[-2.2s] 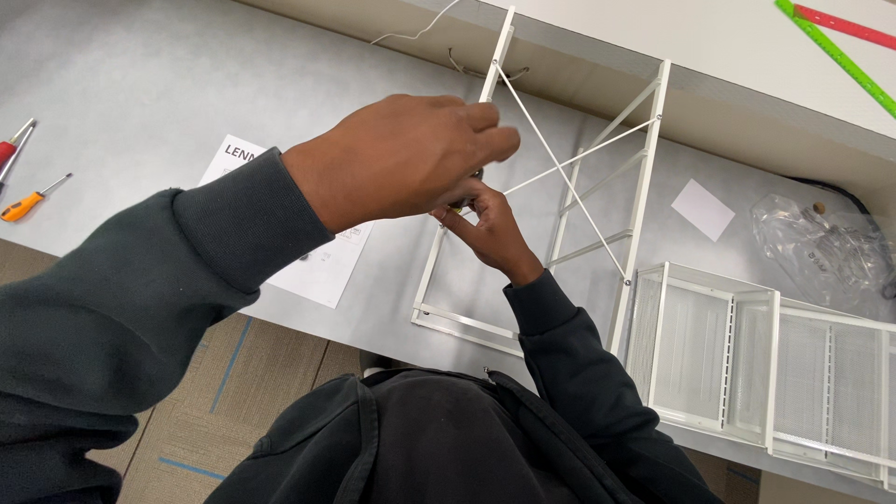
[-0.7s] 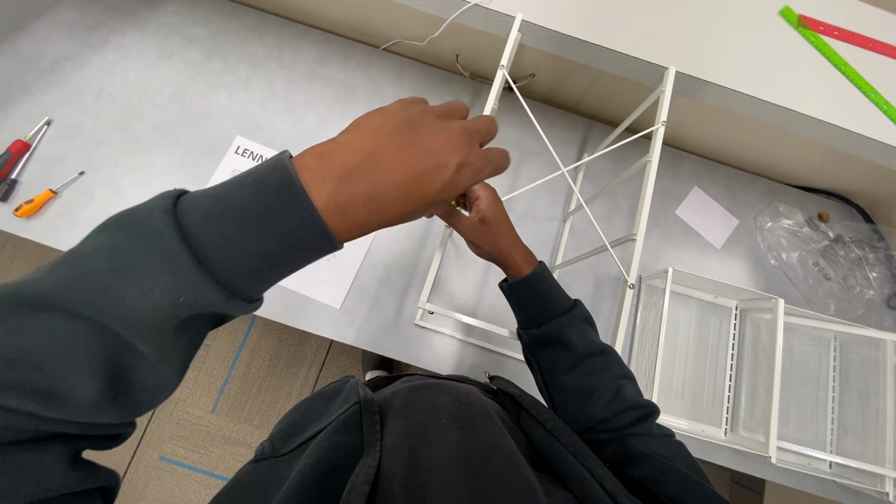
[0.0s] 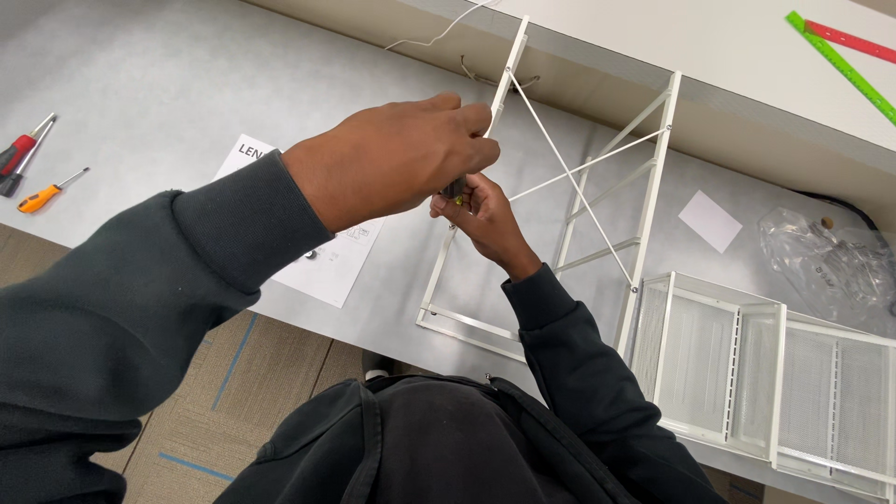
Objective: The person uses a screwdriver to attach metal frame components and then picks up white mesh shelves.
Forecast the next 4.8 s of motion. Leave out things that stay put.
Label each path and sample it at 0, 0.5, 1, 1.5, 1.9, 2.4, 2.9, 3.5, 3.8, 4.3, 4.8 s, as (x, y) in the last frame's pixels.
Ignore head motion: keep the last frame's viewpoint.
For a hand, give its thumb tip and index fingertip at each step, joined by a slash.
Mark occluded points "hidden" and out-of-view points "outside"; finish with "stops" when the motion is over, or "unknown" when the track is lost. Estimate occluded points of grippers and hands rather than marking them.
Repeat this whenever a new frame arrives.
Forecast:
black and yellow screwdriver: (456, 189) (465, 204) (462, 176) (470, 171) (479, 193) (486, 196) (489, 200) (499, 198) (534, 223) (579, 282) (594, 323)
left hand: (433, 166)/(456, 170) (464, 185)/(474, 163) (487, 121)/(465, 103) (444, 140)/(459, 138) (442, 226)/(456, 214) (445, 233)/(454, 223) (453, 230)/(452, 224) (444, 229)/(448, 221) (359, 262)/(358, 253) (325, 287)/(324, 281) (335, 271)/(335, 267)
right hand: (435, 200)/(440, 193) (437, 204)/(443, 204) (436, 200)/(436, 193) (442, 196)/(436, 187) (445, 213)/(447, 190) (449, 216)/(451, 186) (449, 217)/(447, 193) (457, 213)/(456, 189) (493, 223)/(492, 212) (547, 276)/(549, 269) (563, 306)/(569, 300)

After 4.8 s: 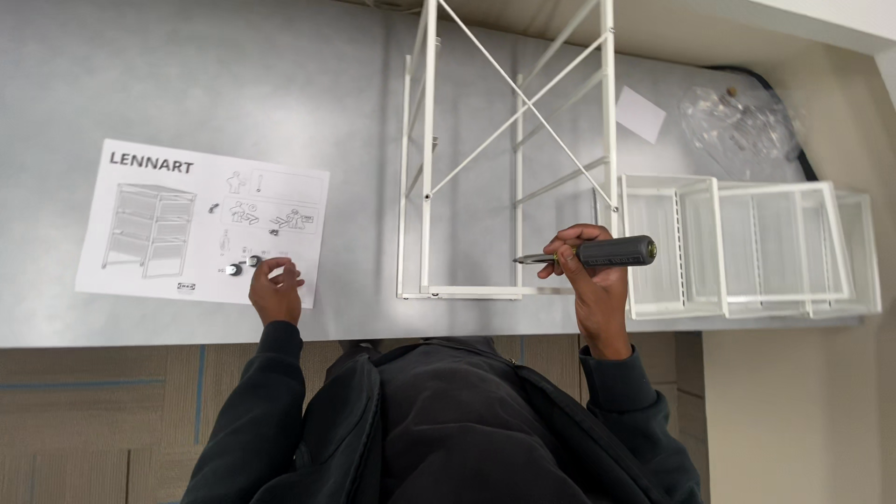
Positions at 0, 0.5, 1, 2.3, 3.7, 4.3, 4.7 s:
black and yellow screwdriver: (595, 253) (660, 259) (701, 202) (659, 200) (666, 192) (677, 193) hidden
left hand: (290, 268)/(287, 264) (324, 266)/(328, 256) (385, 233)/(384, 226) (668, 189)/(700, 188) (676, 183)/(685, 168) (727, 163)/(724, 145) (734, 132)/(757, 139)
right hand: (562, 245)/(563, 236) (630, 243)/(647, 226) (668, 194)/(685, 174) (627, 213)/(613, 213) (626, 206)/(625, 193) (635, 207)/(632, 205) (643, 204)/(630, 176)

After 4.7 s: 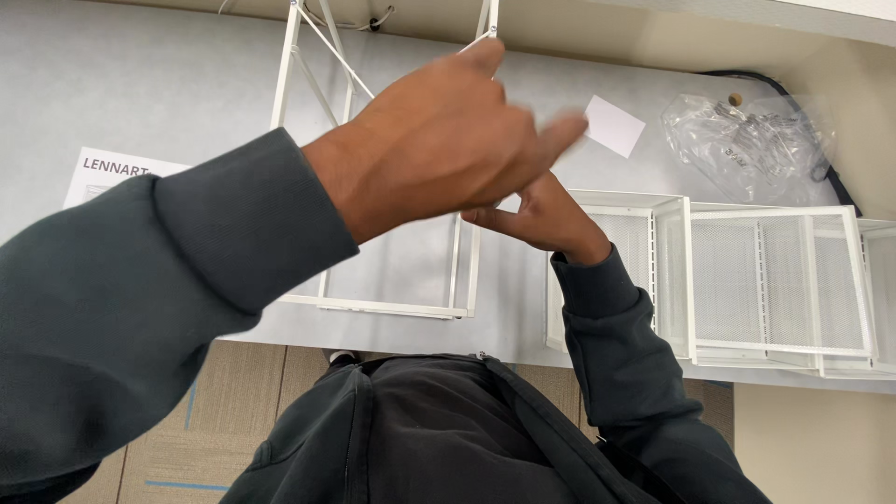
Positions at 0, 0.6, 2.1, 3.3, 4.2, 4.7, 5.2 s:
black and yellow screwdriver: hidden hidden (498, 180) (521, 174) (566, 194) (577, 201) (595, 133)
left hand: (503, 127)/(536, 135) (505, 172)/(511, 189) (482, 135)/(529, 112) (486, 219)/(484, 215) (233, 279)/(228, 274) (229, 262)/(209, 263) (228, 167)/(216, 157)
right hand: (466, 214)/(468, 184) (473, 207)/(476, 165) (469, 200)/(478, 191) (524, 189)/(542, 143) (593, 179)/(573, 159) (606, 180)/(584, 169) (626, 110)/(605, 106)

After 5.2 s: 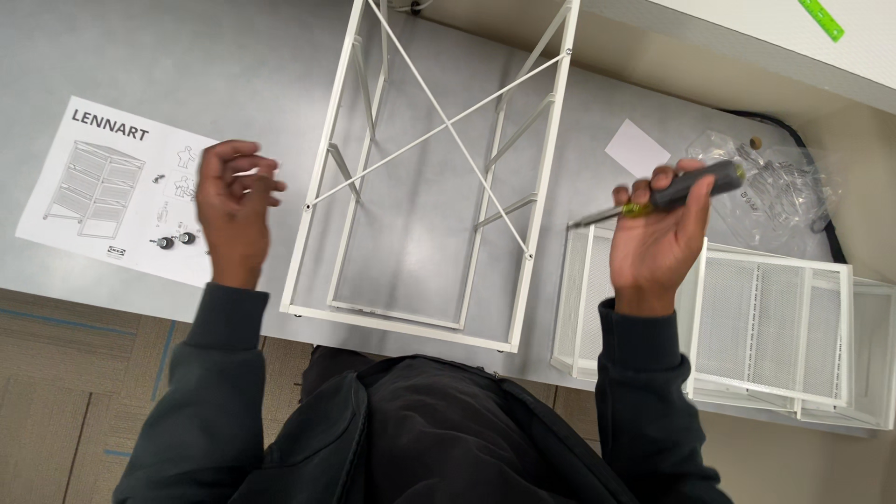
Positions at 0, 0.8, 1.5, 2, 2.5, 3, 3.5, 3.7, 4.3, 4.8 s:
black and yellow screwdriver: (669, 196) outside outside (657, 83) (630, 177) (580, 244) hidden hidden hidden hidden
white metal frame with cross brace: (445, 143) (445, 143) (442, 147) (432, 175) (384, 194) (385, 213) (418, 180) stops
left hand: (263, 165)/(251, 153) (416, 183)/(422, 173) (518, 324)/(522, 288) (450, 349)/(465, 338) (354, 357)/(397, 342) (406, 320)/(415, 288) (567, 256)/(581, 251) (556, 246)/(558, 244) (544, 244)/(573, 242) (548, 245)/(583, 240)
right hand: (708, 181)/(684, 171) outside outside (659, 69)/(642, 75) (632, 162)/(612, 159) (557, 249)/(551, 238) (520, 243)/(509, 217) (508, 244)/(497, 213) (516, 256)/(507, 227) (508, 259)/(509, 224)

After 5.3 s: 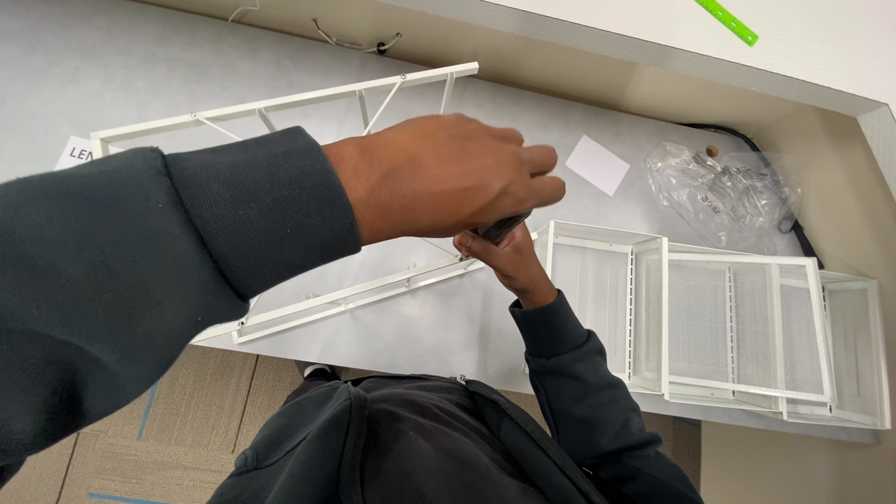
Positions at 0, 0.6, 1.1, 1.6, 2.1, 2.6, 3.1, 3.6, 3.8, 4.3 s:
black and yellow screwdriver: (501, 228) (488, 236) (499, 222) (490, 235) (506, 223) (504, 218) (494, 216) (496, 205) (500, 202) (505, 208)
left hand: (470, 205)/(511, 200) (485, 201)/(515, 194) (488, 183)/(529, 169) (516, 166)/(570, 160) (436, 255)/(448, 241) (458, 263)/(456, 251) (464, 263)/(458, 249) (466, 264)/(464, 254) (469, 263)/(466, 257) (467, 268)/(466, 261)
right hand: (459, 237)/(467, 232) (453, 244)/(459, 240) (459, 240)/(469, 241) (459, 240)/(468, 236) (458, 233)/(469, 205) (504, 227)/(508, 197) (530, 216)/(479, 204) (518, 217)/(485, 184) (513, 210)/(496, 184) (540, 202)/(488, 195)

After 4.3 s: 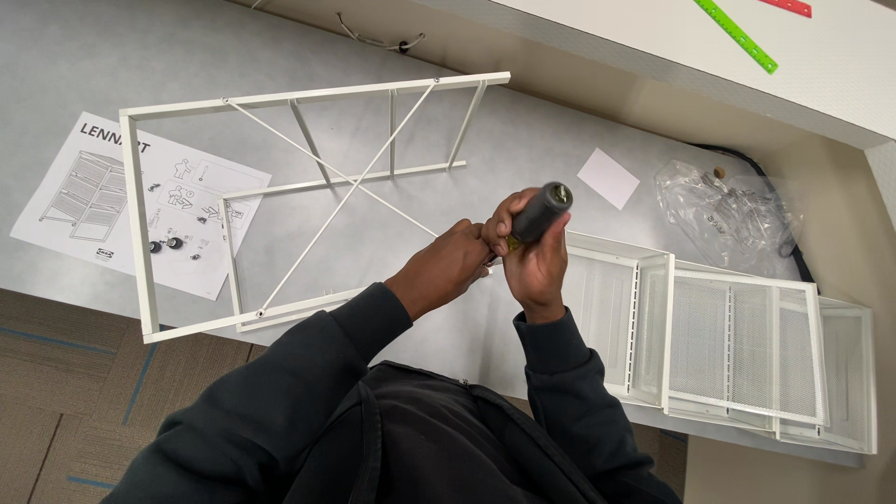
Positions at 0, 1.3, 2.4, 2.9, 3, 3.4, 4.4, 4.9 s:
black and yellow screwdriver: (535, 217) (548, 229) (578, 240) (565, 254) (563, 259) (528, 265) (537, 358) (600, 204)
white metal frame with cross brace: (339, 190) (339, 190) (339, 190) (339, 190) (339, 190) (340, 197) (366, 257) (378, 253)
left hand: (486, 272)/(485, 266) (494, 276)/(487, 271) (112, 218)/(104, 229) (195, 264)/(187, 266) (185, 255)/(174, 256) (135, 179)/(168, 179) (184, 220)/(171, 192) (431, 203)/(446, 177)
right hand: (570, 214)/(518, 203) (587, 221)/(528, 225) (622, 236)/(590, 223) (609, 244)/(570, 236) (603, 244)/(565, 238) (544, 232)/(517, 251) (546, 347)/(522, 349) (640, 201)/(597, 195)

